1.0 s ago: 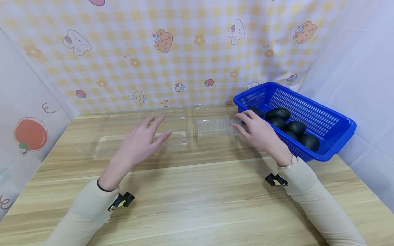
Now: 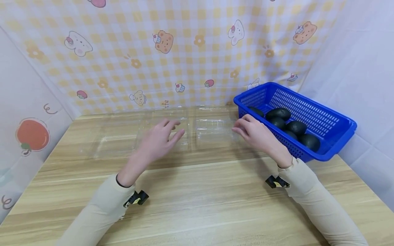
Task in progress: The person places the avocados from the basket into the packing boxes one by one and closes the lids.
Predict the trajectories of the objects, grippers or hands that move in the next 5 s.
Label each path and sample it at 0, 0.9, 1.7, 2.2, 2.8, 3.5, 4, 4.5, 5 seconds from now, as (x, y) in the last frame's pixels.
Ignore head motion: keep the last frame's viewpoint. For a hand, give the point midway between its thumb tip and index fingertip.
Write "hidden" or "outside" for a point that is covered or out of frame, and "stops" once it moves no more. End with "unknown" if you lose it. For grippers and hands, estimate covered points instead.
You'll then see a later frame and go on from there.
clear plastic clamshell box: (215, 126) (216, 131) (216, 135) (216, 137) (216, 139) (218, 145) (218, 151) stops
left hand: (180, 128) (195, 148) (198, 157) (196, 158) (194, 161) (193, 166) (193, 160) stops
right hand: (233, 129) (235, 140) (238, 147) (237, 151) (240, 139) (240, 141) (240, 146) (239, 147) (244, 137)

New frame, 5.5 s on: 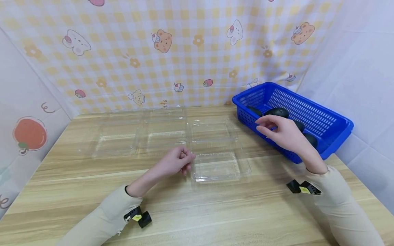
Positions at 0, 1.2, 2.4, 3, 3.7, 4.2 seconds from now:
dark green avocado: (288, 135) (288, 135) (289, 133) (289, 132) (289, 129) (286, 121)
right hand: (256, 126) (283, 122) (285, 133) (285, 134) (286, 129) (285, 117)

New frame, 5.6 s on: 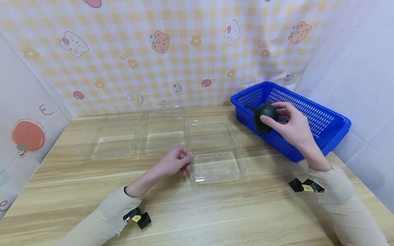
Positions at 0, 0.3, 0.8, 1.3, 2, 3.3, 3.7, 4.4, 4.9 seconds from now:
dark green avocado: (265, 119) (252, 128) (235, 143) (222, 157) (216, 163) (205, 162) (207, 162) (211, 163) (213, 163)
right hand: (267, 112) (253, 120) (234, 136) (219, 150) (211, 158) (211, 158) (214, 156) (217, 152) (220, 150)

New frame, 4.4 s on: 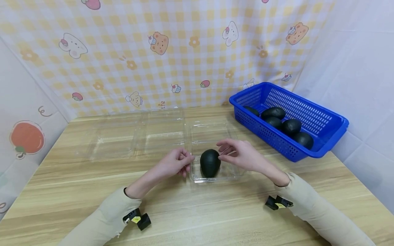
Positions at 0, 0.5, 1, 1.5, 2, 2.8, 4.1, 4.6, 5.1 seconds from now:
right hand: (217, 153) (219, 150) (229, 138) (242, 130) (257, 123) (281, 118) (298, 134) (298, 140) (293, 138)

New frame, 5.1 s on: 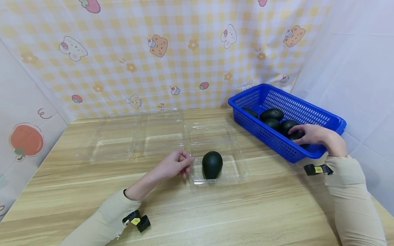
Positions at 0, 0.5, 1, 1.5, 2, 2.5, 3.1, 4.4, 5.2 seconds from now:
dark green avocado: (299, 138) (298, 135) (293, 128) (292, 121) (288, 118) (279, 121) (261, 130) (230, 160) (225, 163)
right hand: (291, 139) (290, 137) (283, 129) (282, 119) (278, 116) (268, 120) (252, 133) (221, 164) (216, 169)

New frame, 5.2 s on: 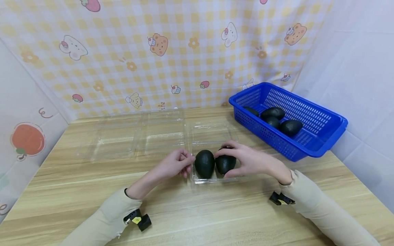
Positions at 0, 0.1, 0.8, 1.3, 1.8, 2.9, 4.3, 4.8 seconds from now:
clear plastic clamshell box: (214, 152) (214, 152) (214, 153) (215, 153) (215, 153) (217, 153) (219, 149) (221, 148)
left hand: (190, 161) (190, 161) (191, 161) (191, 161) (191, 161) (193, 163) (193, 150) (193, 150)
right hand: (217, 168) (217, 168) (217, 168) (218, 165) (224, 152) (236, 140) (240, 142) (241, 141)

